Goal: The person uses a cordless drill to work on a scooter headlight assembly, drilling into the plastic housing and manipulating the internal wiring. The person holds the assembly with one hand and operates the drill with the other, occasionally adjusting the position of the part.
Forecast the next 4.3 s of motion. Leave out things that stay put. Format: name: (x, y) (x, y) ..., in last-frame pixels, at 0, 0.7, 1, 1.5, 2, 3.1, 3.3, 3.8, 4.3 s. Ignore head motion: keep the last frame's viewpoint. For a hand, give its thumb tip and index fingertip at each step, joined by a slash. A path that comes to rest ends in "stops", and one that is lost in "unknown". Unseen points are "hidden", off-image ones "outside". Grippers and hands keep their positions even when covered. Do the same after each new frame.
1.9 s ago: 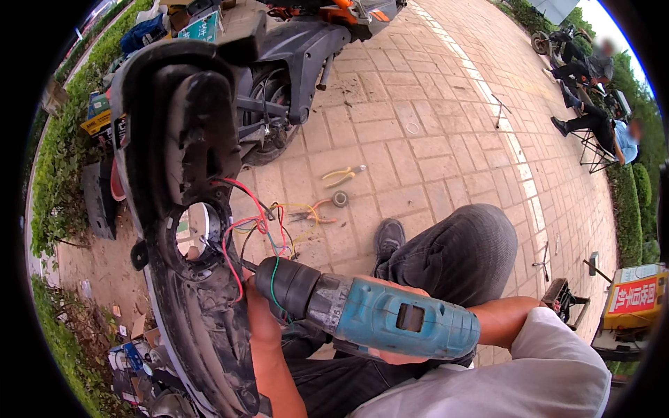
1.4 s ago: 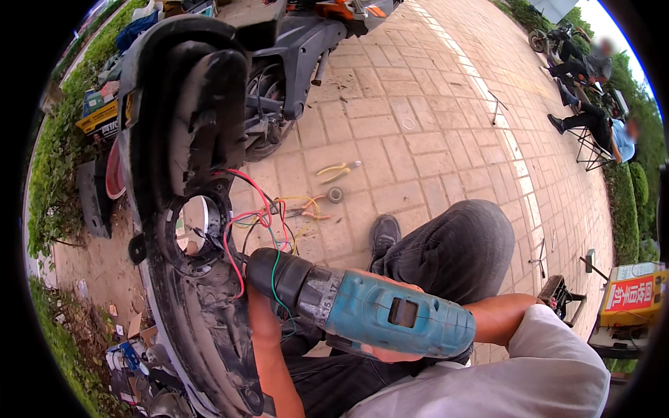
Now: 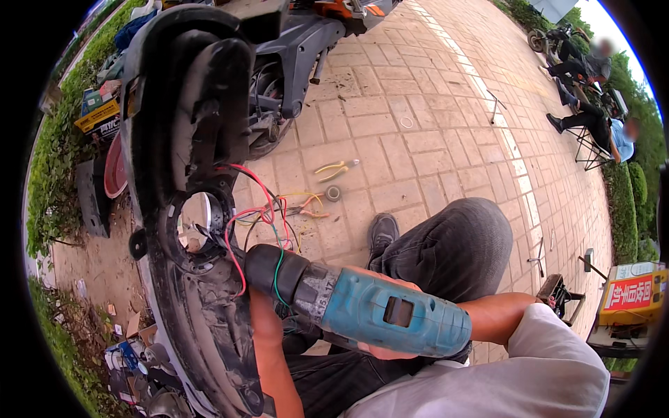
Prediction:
teal cordless drill: (355, 304) (365, 301) (363, 299) (369, 305) hidden (366, 308) (386, 310) (408, 291) (402, 296)
black scooter headlight assembly with wires: (187, 213) (189, 211) (193, 216) (181, 215) (179, 214) (174, 210) (153, 218) (152, 228) (194, 247)
left hand: (256, 275)/(251, 257) (250, 274)/(246, 256) (251, 277)/(248, 259) (243, 275)/(242, 258) (243, 274)/(241, 257) (232, 271)/(227, 256) (216, 275)/(203, 261) (223, 288)/(211, 279) (246, 295)/(229, 272)
right hand: (376, 347)/(348, 274) (394, 311)/(347, 279) (389, 321)/(347, 278) (386, 325)/(349, 278) unknown

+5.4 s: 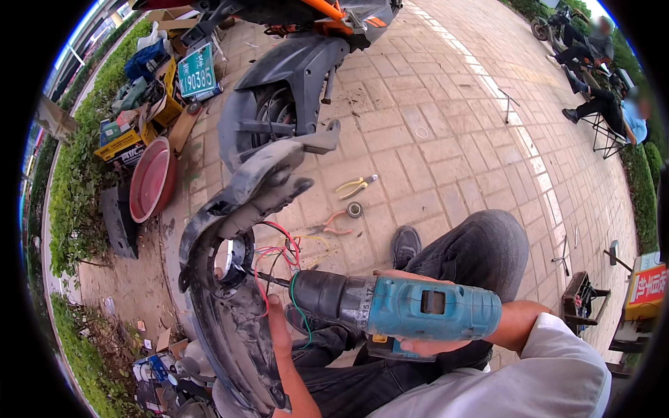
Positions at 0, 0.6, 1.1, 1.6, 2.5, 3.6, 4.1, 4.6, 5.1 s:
black scooter headlight assembly with wires: (222, 257) (225, 256) (226, 255) (224, 250) (210, 245) (213, 245) (220, 245) (209, 243) (207, 242)
left hand: (249, 293)/(238, 276) (249, 290)/(240, 273) (251, 291)/(244, 275) (252, 291)/(250, 275) (253, 289)/(257, 273) (265, 290)/(272, 272) (271, 292)/(272, 273) (256, 288)/(268, 277) (259, 291)/(265, 274)

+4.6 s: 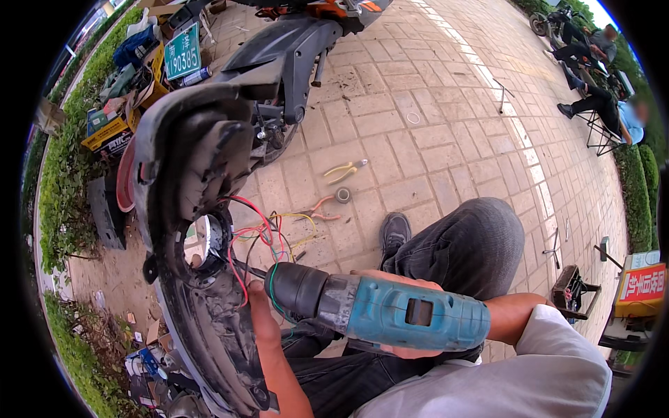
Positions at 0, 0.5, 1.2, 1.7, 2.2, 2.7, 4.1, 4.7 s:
teal cordless drill: (375, 309) (374, 310) (367, 312) (358, 308) (361, 309) (360, 307) (390, 314) (453, 217)
black scooter headlight assembly with wires: (191, 234) (189, 233) (186, 233) (201, 232) (196, 232) (200, 229) (164, 232) (156, 248)
left hand: (240, 279)/(252, 268) (243, 282)/(248, 264) (241, 281)/(239, 261) (254, 286)/(262, 268) (257, 288)/(256, 268) (256, 284)/(251, 266) (219, 280)/(219, 277) (205, 306)/(211, 292)
right hand: (389, 353)/(354, 275) (387, 354)/(359, 272) (385, 360)/(354, 275) (375, 356)/(347, 267) (377, 358)/(349, 271) (381, 357)/(348, 272) (395, 351)/(371, 280) (469, 256)/(427, 226)

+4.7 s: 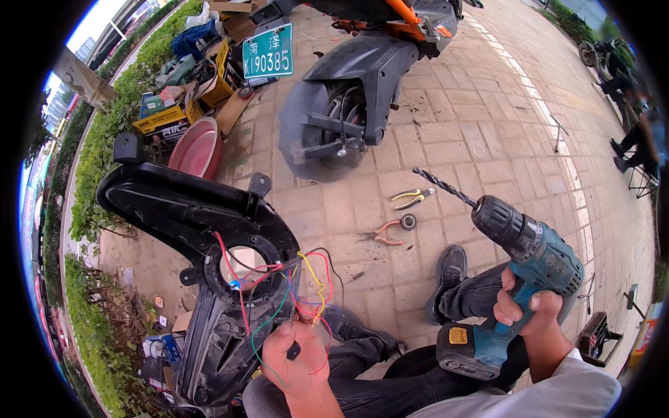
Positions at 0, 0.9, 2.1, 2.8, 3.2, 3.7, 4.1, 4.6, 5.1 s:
teal cordless drill: (533, 268) (536, 261) (516, 318) (443, 374) (434, 372) (437, 366) (430, 361) stops
black scooter headlight assembly with wires: (232, 261) (309, 251) (228, 274) (223, 283) (228, 277) (238, 270) (251, 266) (243, 266) (254, 261)
left hand: (284, 329)/(291, 315) (329, 316)/(306, 287) (266, 291)/(288, 253) (275, 289)/(297, 246) (275, 282)/(306, 245) (270, 283)/(310, 253) (279, 287)/(318, 256) (277, 293)/(313, 255) (284, 291)/(311, 254)
right hand: (540, 303)/(510, 273) (532, 292)/(518, 251) (500, 363)/(486, 316) (449, 389)/(449, 338) (439, 396)/(438, 341) (444, 400)/(445, 335) (440, 398)/(431, 326) stops

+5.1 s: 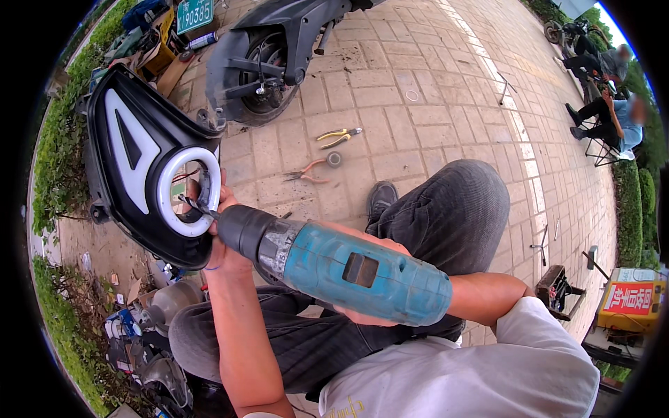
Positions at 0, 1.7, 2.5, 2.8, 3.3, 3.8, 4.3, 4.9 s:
teal cordless drill: (324, 262) (327, 264) (324, 257) (325, 261) (323, 258) (320, 261) (395, 240) (431, 169)
black scooter headlight assembly with wires: (163, 176) (155, 174) (166, 165) (157, 171) (162, 170) (156, 174) (129, 199) (131, 240)
left hand: (187, 202)/(215, 169) (187, 200)/(204, 176) (189, 200)/(206, 175) (187, 198)/(213, 175) (189, 201)/(215, 175) (191, 194)/(218, 171) (176, 200)/(199, 165) (187, 212)/(218, 168)
right hand: (348, 316)/(318, 221) (368, 333)/(329, 243) (364, 311)/(330, 225) (353, 311)/(317, 224) (358, 319)/(324, 220) (361, 316)/(324, 228) (388, 310)/(362, 274) (432, 195)/(412, 171)

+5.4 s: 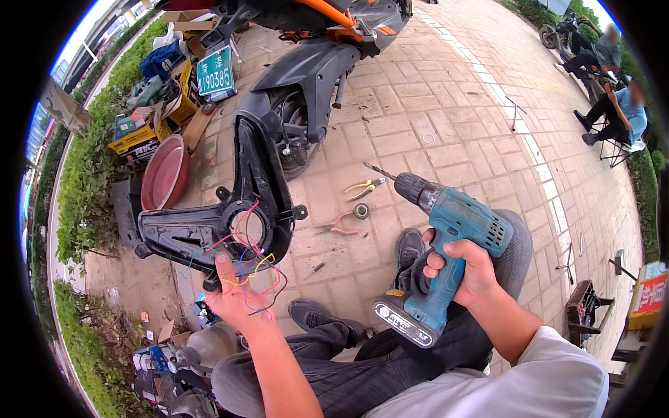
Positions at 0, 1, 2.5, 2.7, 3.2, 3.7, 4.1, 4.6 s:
teal cordless drill: (456, 228) (450, 226) (485, 192) (472, 195) (431, 206) (427, 210) (433, 205) (437, 203)
black scooter headlight assembly with wires: (238, 219) (264, 249) (352, 273) (346, 278) hidden hidden hidden hidden
left hand: (223, 259)/(218, 252) (224, 278)/(218, 268) (292, 266)/(308, 257) (274, 268)/(313, 263) unknown
right hand: (450, 247)/(438, 227) (445, 235)/(439, 220) (470, 216)/(471, 174) (453, 221)/(456, 187) (423, 205)/(419, 203) (413, 214)/(407, 216) (419, 216)/(414, 210) (423, 215)/(415, 209)

